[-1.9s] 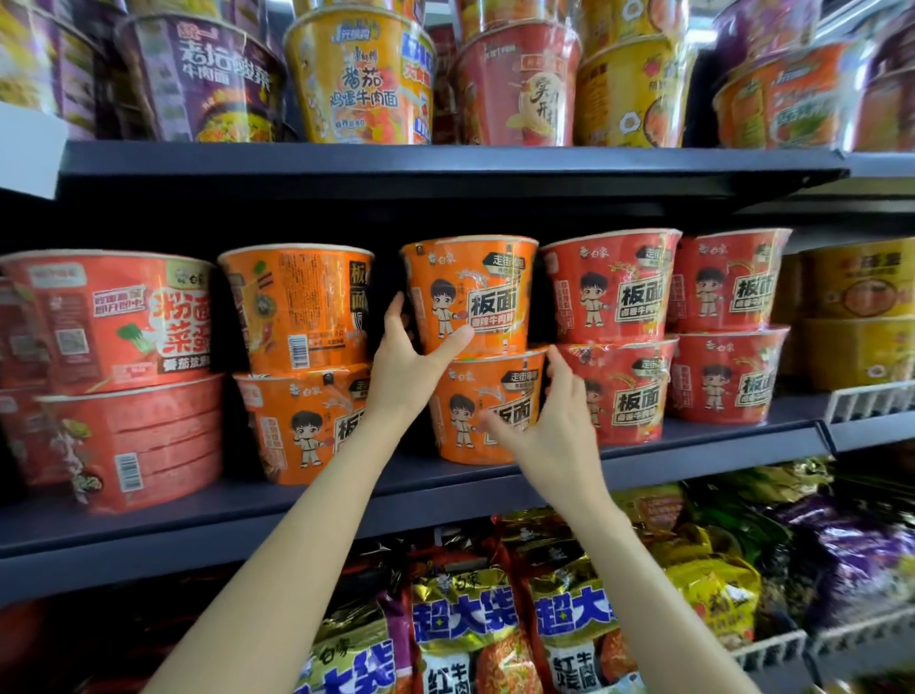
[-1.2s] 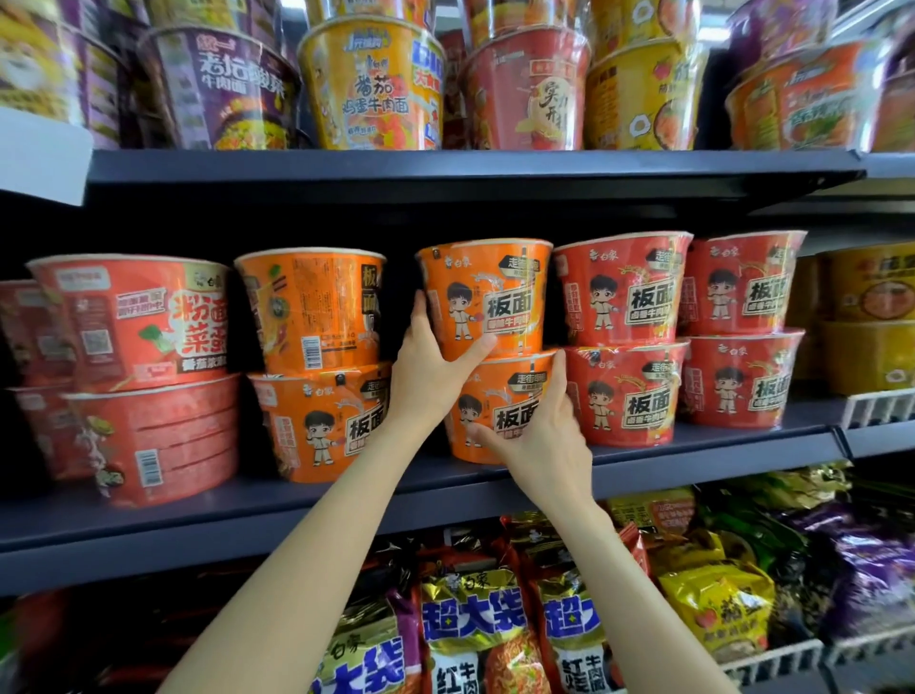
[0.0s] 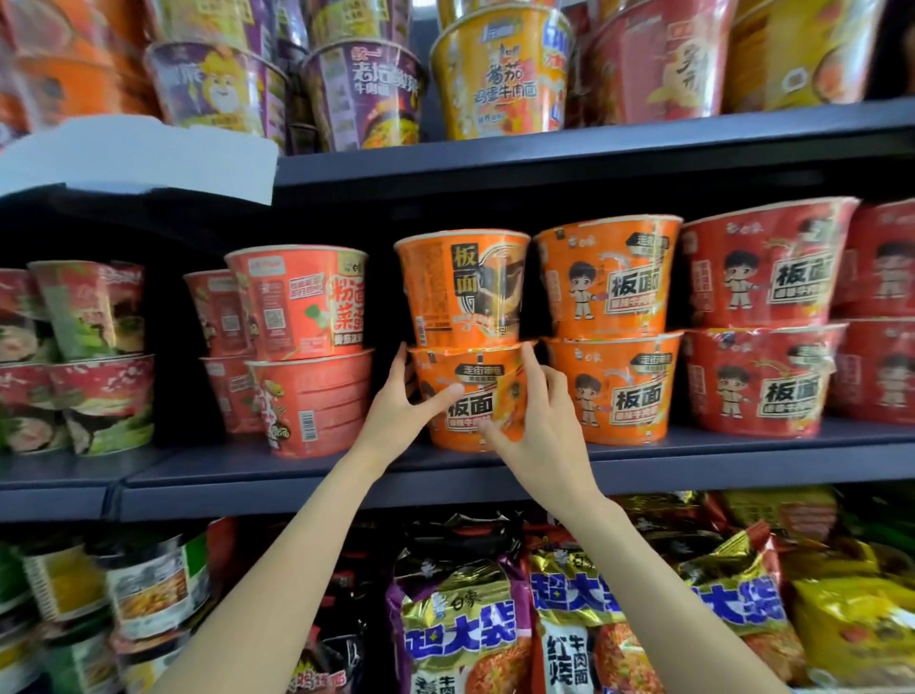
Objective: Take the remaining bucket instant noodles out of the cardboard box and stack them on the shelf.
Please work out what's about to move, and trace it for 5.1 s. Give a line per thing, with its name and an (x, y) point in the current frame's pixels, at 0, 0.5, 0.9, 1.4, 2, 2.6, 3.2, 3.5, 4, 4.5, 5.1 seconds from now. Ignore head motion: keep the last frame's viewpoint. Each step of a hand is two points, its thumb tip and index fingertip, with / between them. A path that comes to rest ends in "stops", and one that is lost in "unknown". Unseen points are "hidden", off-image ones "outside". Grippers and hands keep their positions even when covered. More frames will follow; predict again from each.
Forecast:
coral pink noodle bucket: (300, 301) (300, 301) (300, 301) (300, 301) (300, 301) (296, 301) (325, 298) (335, 297) (329, 299) stops
coral pink noodle bucket: (312, 403) (312, 403) (312, 403) (312, 403) (312, 403) (292, 406) (312, 408) (325, 405) (323, 405) (323, 405) (337, 405)
left hand: (466, 386)/(411, 335) (412, 293)/(439, 283) (415, 318)/(425, 289) (438, 333)/(415, 293) (326, 356)/(296, 312) (260, 382)/(250, 337) (299, 395)/(275, 342) (322, 393)/(280, 344) (283, 310)/(299, 297) (291, 346)/(275, 309) (292, 349)/(298, 324)
right hand: (479, 417)/(527, 340) (450, 318)/(503, 251) (463, 320)/(513, 260) (469, 330)/(517, 250) (439, 365)/(440, 310) (262, 405)/(328, 330) (303, 399)/(369, 333) (341, 393)/(389, 336) (325, 336)/(364, 275) (332, 350)/(372, 287) (304, 409)/(372, 340)

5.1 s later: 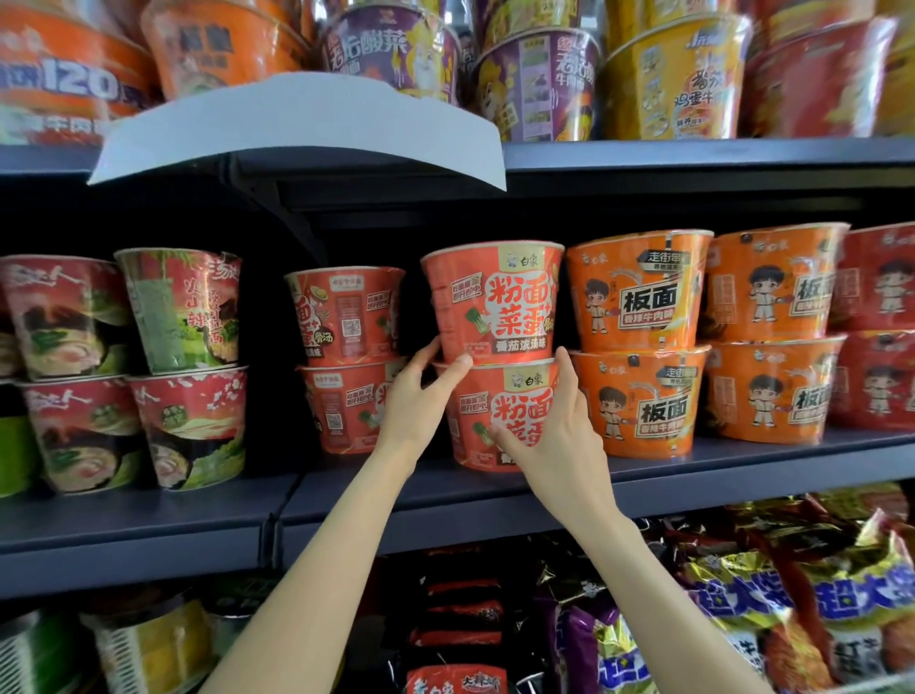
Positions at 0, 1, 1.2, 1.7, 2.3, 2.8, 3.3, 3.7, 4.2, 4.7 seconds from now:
coral pink noodle bucket: (347, 408) (344, 410) (340, 419) (350, 420) (357, 426) stops
left hand: (469, 353)/(453, 327) (341, 409)/(307, 340) (317, 389)/(274, 337) (330, 414)/(287, 352) (322, 401)/(286, 351) (317, 347)/(282, 302) (327, 363)/(289, 309) (336, 364)/(292, 310) (338, 362)/(292, 311) (149, 444)/(160, 401)
right hand: (488, 419)/(564, 343) (349, 416)/(373, 340) (346, 434)/(369, 352) (367, 430)/(407, 350) (377, 431)/(413, 349) (344, 364)/(387, 286) (359, 381)/(382, 302) (360, 381)/(386, 303) (364, 382)/(389, 305) (347, 443)/(333, 394)

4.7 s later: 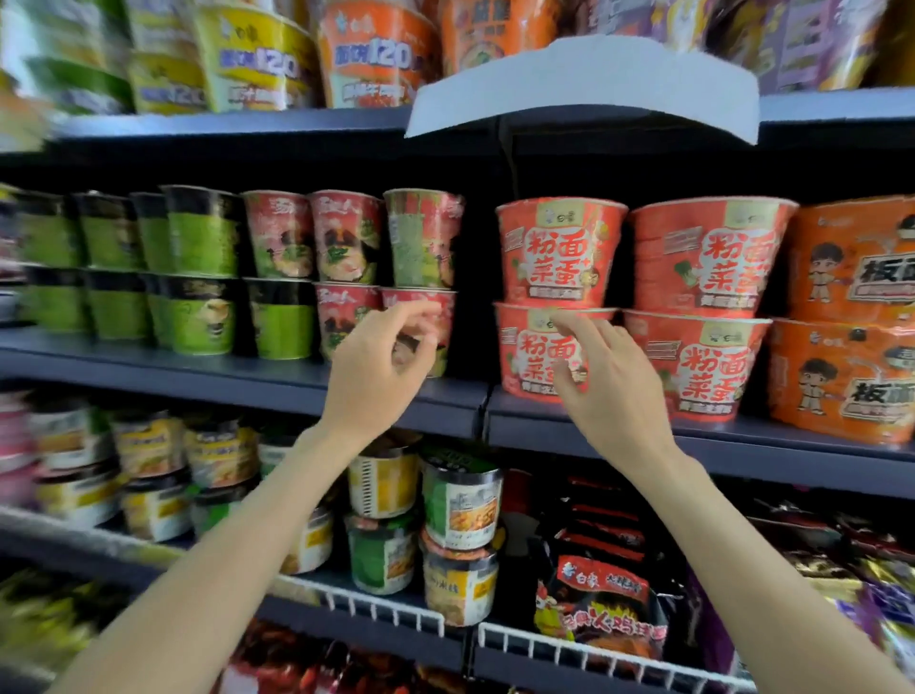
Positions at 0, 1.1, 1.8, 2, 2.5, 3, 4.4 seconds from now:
red and green noodle cup: (423, 238) (414, 236) (432, 236) (437, 233) (428, 235) (442, 236) (442, 236)
red and green noodle cup: (425, 332) (433, 337) (445, 340) (446, 342) (440, 338) (446, 341) (437, 338)
left hand: (433, 329)/(436, 301) (392, 313)/(386, 268) (411, 266)/(394, 234) (465, 247)/(407, 204) (424, 252)/(403, 213) (444, 256)/(420, 219) (377, 267)/(371, 237)
right hand: (557, 358)/(551, 317) (393, 328)/(470, 260) (405, 333)/(484, 272) (407, 334)/(476, 279) (408, 333)/(478, 279) (412, 333)/(481, 277) (431, 327)/(456, 299)

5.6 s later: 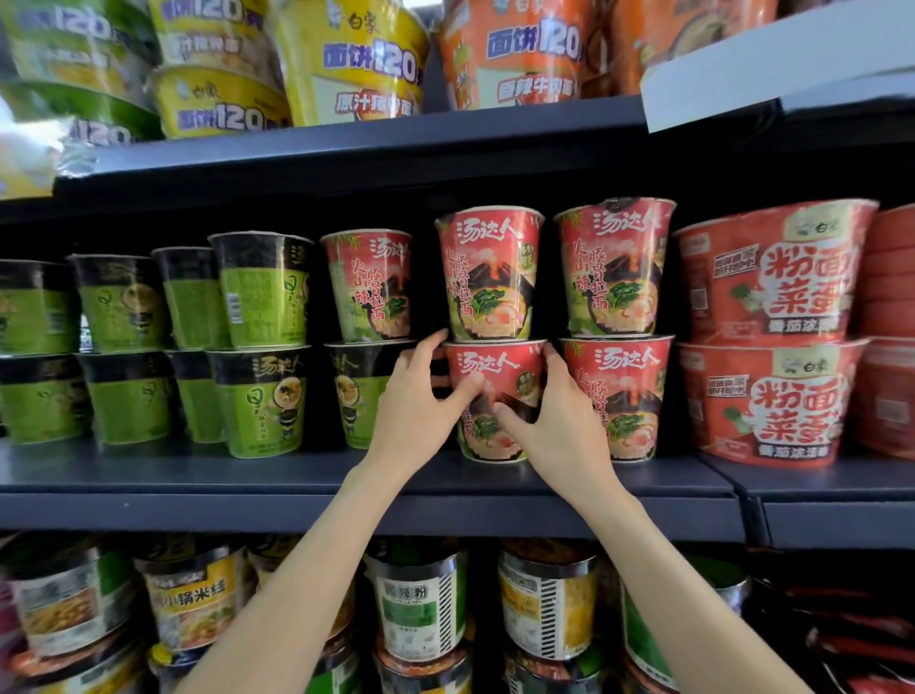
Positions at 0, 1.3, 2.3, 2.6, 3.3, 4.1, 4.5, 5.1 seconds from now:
green and black noodle cup: (365, 393) (365, 393) (360, 402) (361, 403) (363, 401) (383, 398) stops
left hand: (482, 369)/(446, 318) (370, 351)/(354, 307) (309, 305)/(282, 252) (394, 294)/(319, 253) (361, 288)/(351, 256) (372, 288)/(347, 247) (215, 324)/(196, 273) (250, 368)/(227, 331)
right hand: (490, 399)/(547, 334) (483, 446)/(512, 380) (317, 393)/(410, 317) (323, 395)/(403, 326) (324, 398)/(423, 317) (349, 392)/(430, 329) (296, 392)/(320, 344) (244, 413)/(312, 342)

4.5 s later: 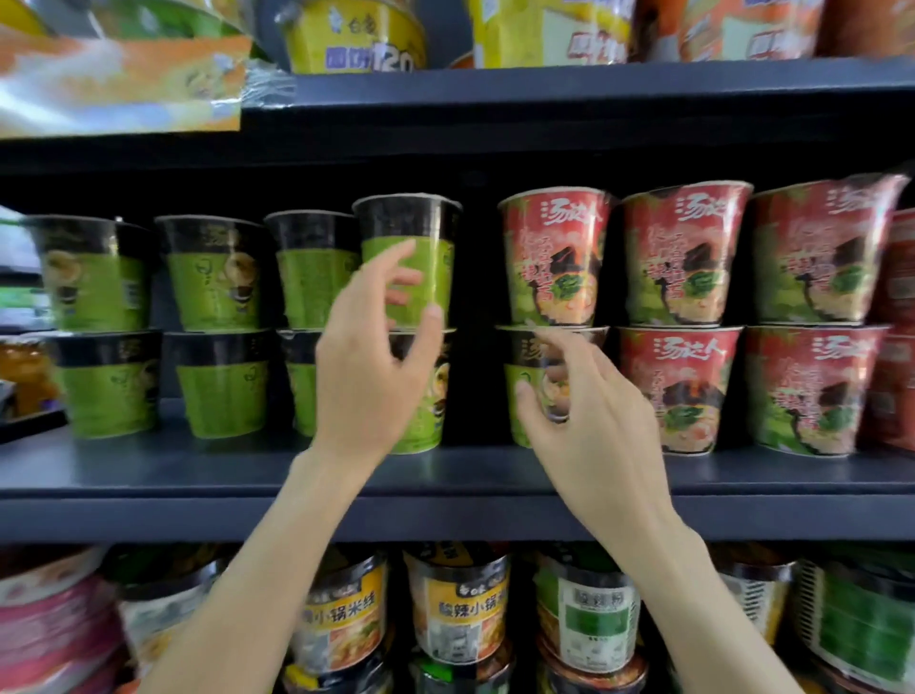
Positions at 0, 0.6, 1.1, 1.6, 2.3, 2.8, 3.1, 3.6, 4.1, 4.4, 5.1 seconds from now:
green and black noodle cup: (407, 260) (425, 260) (445, 260) (436, 260) stops
green and black noodle cup: (415, 393) (418, 391) (436, 393) (435, 391) (434, 391) (437, 392) (434, 391) (435, 390) (427, 391) stops
left hand: (436, 299)/(408, 238) (419, 353)/(361, 311) (419, 342)/(374, 304) (463, 284)/(394, 238) (434, 293)/(406, 258) (426, 290)/(403, 257) (422, 290)/(401, 255) (281, 327)/(273, 278) (289, 352)/(263, 299) (285, 381)/(278, 313) (281, 345)/(278, 306)
right hand: (518, 381)/(537, 326) (406, 404)/(467, 325) (409, 396)/(501, 305) (409, 397)/(498, 314) (405, 394)/(496, 313) (413, 392)/(501, 310) (407, 394)/(493, 308) (425, 383)/(494, 305) (301, 391)/(372, 318) (283, 386)/(379, 326) (277, 388)/(360, 332)

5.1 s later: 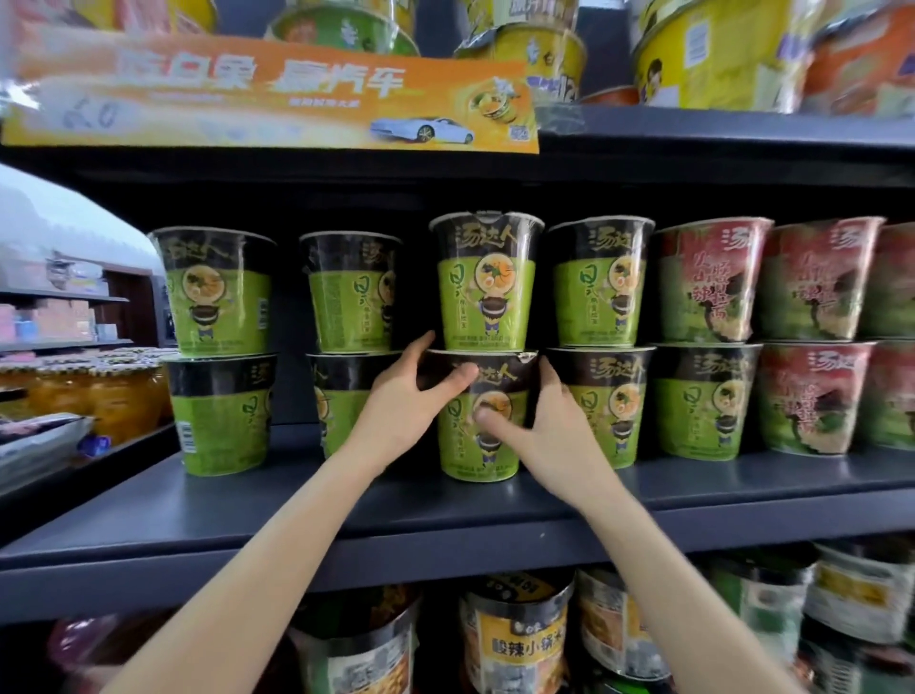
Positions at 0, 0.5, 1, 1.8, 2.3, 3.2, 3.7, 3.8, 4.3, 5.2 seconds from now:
green and black noodle cup: (345, 401) (345, 401) (345, 401) (357, 410) (356, 415) (352, 422) (354, 421) (353, 421) (356, 420) (361, 414)
left hand: (475, 364)/(434, 325) (477, 298)/(425, 274) (490, 308)/(456, 278) (325, 368)/(298, 322) (325, 408)/(298, 347) (355, 333)/(303, 270) (361, 332)/(316, 272) (363, 330)/(313, 273) (357, 326)/(319, 283) (144, 427)/(148, 366)
right hand: (470, 409)/(529, 350) (454, 423)/(554, 333) (457, 423)/(550, 332) (362, 414)/(389, 350) (320, 424)/(417, 335) (323, 426)/(398, 330) (328, 422)/(409, 327) (329, 422)/(410, 326) (334, 420)/(414, 319) (159, 399)/(273, 330)

